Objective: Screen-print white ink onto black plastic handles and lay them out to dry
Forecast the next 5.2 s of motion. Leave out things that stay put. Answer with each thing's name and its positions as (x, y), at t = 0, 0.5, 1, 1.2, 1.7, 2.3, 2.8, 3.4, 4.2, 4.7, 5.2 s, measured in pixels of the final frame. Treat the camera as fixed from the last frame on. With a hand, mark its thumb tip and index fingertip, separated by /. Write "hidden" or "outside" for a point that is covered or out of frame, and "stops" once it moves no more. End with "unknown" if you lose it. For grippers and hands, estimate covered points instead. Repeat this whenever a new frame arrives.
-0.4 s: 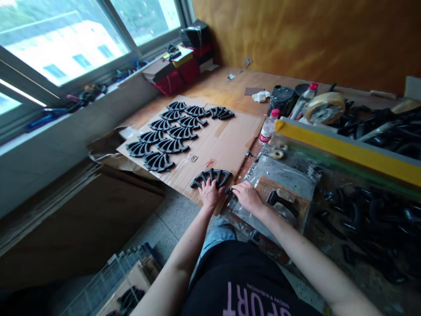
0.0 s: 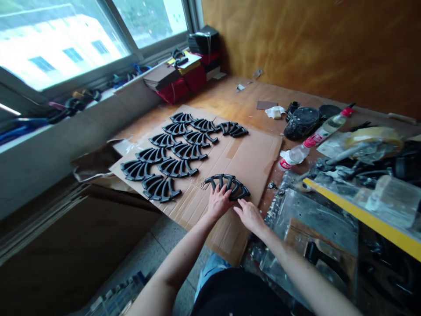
hinged screen-printing frame: (368, 206) (368, 206) (368, 206) (368, 206) (368, 206) (380, 204) (306, 246) (308, 247) outside outside outside
clear block squeegee: (398, 197) (398, 197) (398, 197) (398, 197) (398, 197) (398, 197) (398, 197) (346, 282) (401, 192) stops
bunch of black plastic handles: (232, 186) (232, 141) (228, 139) (230, 138) (232, 144) stops
black plastic handle: (218, 181) (224, 135) (218, 135) (219, 135) (224, 142) hidden hidden hidden hidden hidden hidden
black plastic handle: (210, 183) (212, 158) (213, 138) (214, 137) (219, 142) hidden hidden hidden hidden hidden hidden
black plastic handle: (326, 261) (326, 261) (326, 261) (326, 261) (326, 261) (331, 268) hidden hidden (320, 255) (292, 246) (260, 236)
left hand: (233, 202)/(232, 191) (232, 157)/(235, 150) (233, 151)/(229, 147) (232, 151)/(231, 142) (229, 180)/(226, 173) (389, 235)/(379, 220) (295, 256)/(280, 228) (288, 249)/(279, 230) (388, 235)/(367, 218) unknown
right hand: (236, 207)/(237, 201) (231, 191)/(234, 178) (232, 191)/(234, 178) (231, 190)/(234, 178) (247, 215)/(243, 204) (346, 313)/(331, 297) (366, 245)/(383, 225) (350, 290)/(339, 285) (348, 270)/(357, 275) (371, 285)/(371, 292) (349, 279)/(336, 266)

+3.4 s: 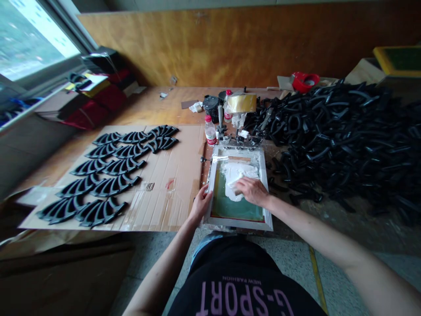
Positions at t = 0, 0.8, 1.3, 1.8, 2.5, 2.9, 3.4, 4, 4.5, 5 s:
hinged screen-printing frame: (239, 188) (254, 139) (251, 138) (251, 138) (239, 187) (239, 187) (239, 188) (254, 145) (253, 137) (253, 137)
clear block squeegee: (237, 187) (242, 125) (242, 125) (242, 125) (239, 161) (244, 194) (237, 167) (243, 125) stops
black plastic handle: hidden (240, 186) (215, 189) (185, 192) stops
black plastic handle: hidden hidden hidden (242, 187) hidden hidden hidden (240, 186) (180, 189) (177, 195)
left hand: (212, 192)/(211, 186) (196, 140)/(206, 141) unknown
right hand: (243, 191)/(240, 192) (249, 184)/(255, 184) (265, 186)/(267, 190) (246, 187)/(241, 185) (241, 164)/(242, 152) (246, 195)/(245, 199) (235, 173)/(231, 163) (247, 186)/(251, 185) (275, 178)/(269, 179) (257, 185)/(257, 180)

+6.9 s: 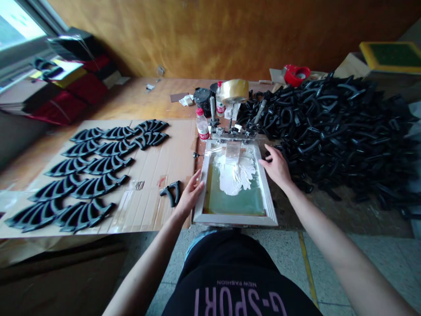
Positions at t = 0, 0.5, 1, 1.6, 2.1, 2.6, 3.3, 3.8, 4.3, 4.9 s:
hinged screen-printing frame: (234, 182) (232, 180) (233, 180) (249, 136) (247, 129) (247, 129) (234, 181) (232, 181) (232, 181) (250, 135)
clear block squeegee: (233, 153) (235, 187) (230, 176) (236, 118) (236, 118) (236, 118) (236, 118) (236, 188) (230, 163) (236, 117)
black plastic handle: hidden hidden hidden (235, 181) (164, 194) (163, 195) stops
left hand: (204, 182)/(202, 174) (207, 186)/(204, 180) (208, 186)/(203, 179) (193, 145)/(202, 144) (177, 195)/(182, 200) unknown
right hand: (261, 162)/(263, 147) (236, 184)/(235, 188) (231, 180)/(228, 177) (242, 178)/(247, 178) (270, 184)/(263, 183) (245, 182)/(239, 176) (257, 156)/(256, 147) (239, 187)/(238, 191) (231, 171)/(227, 162) (239, 183)/(243, 182)

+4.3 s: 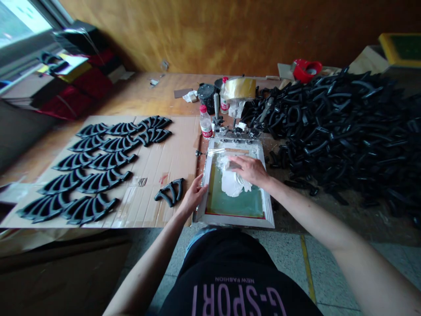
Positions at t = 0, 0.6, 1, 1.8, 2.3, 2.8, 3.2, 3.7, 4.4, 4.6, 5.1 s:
hinged screen-printing frame: (235, 182) (255, 134) (255, 134) (256, 130) (237, 182) (253, 168) (255, 166) (235, 181) (234, 181) (239, 184) (258, 131)
clear block squeegee: (234, 164) (241, 116) (241, 116) (241, 116) (241, 116) (241, 116) (241, 116) (230, 161) (234, 183) (235, 151) (236, 119)
black plastic handle: hidden (236, 181) (169, 196) (162, 199) (157, 202) stops
left hand: (208, 184)/(204, 177) (197, 146)/(208, 147) (178, 193)/(186, 198) (184, 133)/(198, 135) (204, 183)/(207, 179) (191, 151)/(203, 153) (192, 148)/(202, 152) (209, 184)/(204, 175) (209, 183)/(206, 177) (200, 175)/(204, 171) (208, 157)/(216, 157)
right hand: (234, 171)/(230, 162) (242, 183)/(246, 183) (270, 181)/(264, 180) (241, 184)/(233, 182) (271, 156)/(264, 155) unknown

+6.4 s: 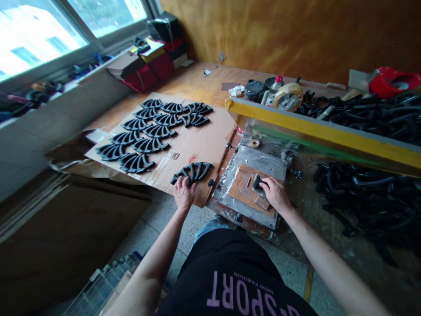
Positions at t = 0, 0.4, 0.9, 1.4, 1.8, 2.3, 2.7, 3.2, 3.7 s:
hinged screen-printing frame: (309, 136) (309, 136) (309, 136) (309, 136) (309, 136) (309, 136) (309, 136) (276, 157) (253, 185)
clear block squeegee: (283, 123) (283, 123) (283, 123) (283, 123) (283, 123) (283, 123) (283, 123) (283, 123) (263, 165)
black plastic handle: (207, 169) (202, 168) (197, 152) (191, 132) (193, 128) (196, 129) (199, 133) stops
black plastic handle: (200, 169) (192, 167) (186, 145) (183, 127) (186, 124) (190, 126) (193, 131) stops
black plastic handle: (193, 170) (186, 167) (181, 144) (178, 124) (180, 122) (183, 124) (187, 130) stops
black plastic handle: (185, 173) (177, 172) (173, 141) (172, 121) (173, 122) (176, 124) (182, 130) stops
black plastic handle: (178, 178) (175, 178) (174, 147) (172, 125) (170, 126) (171, 127) (176, 130) stops
left hand: (193, 183)/(187, 178) (204, 179)/(196, 172) (196, 166)/(197, 158) (189, 144)/(191, 137) (191, 138)/(190, 130) (190, 140)/(189, 130) (202, 149)/(202, 145) (229, 128)/(241, 137) (233, 178)/(230, 169)
right hand: (261, 183)/(261, 184) (230, 181)/(229, 179) (197, 171)/(198, 163) (191, 150)/(192, 142) (192, 147)/(194, 137) (193, 157)/(193, 149) (225, 172)/(226, 160) (283, 192)/(277, 188) (262, 170)/(260, 167)

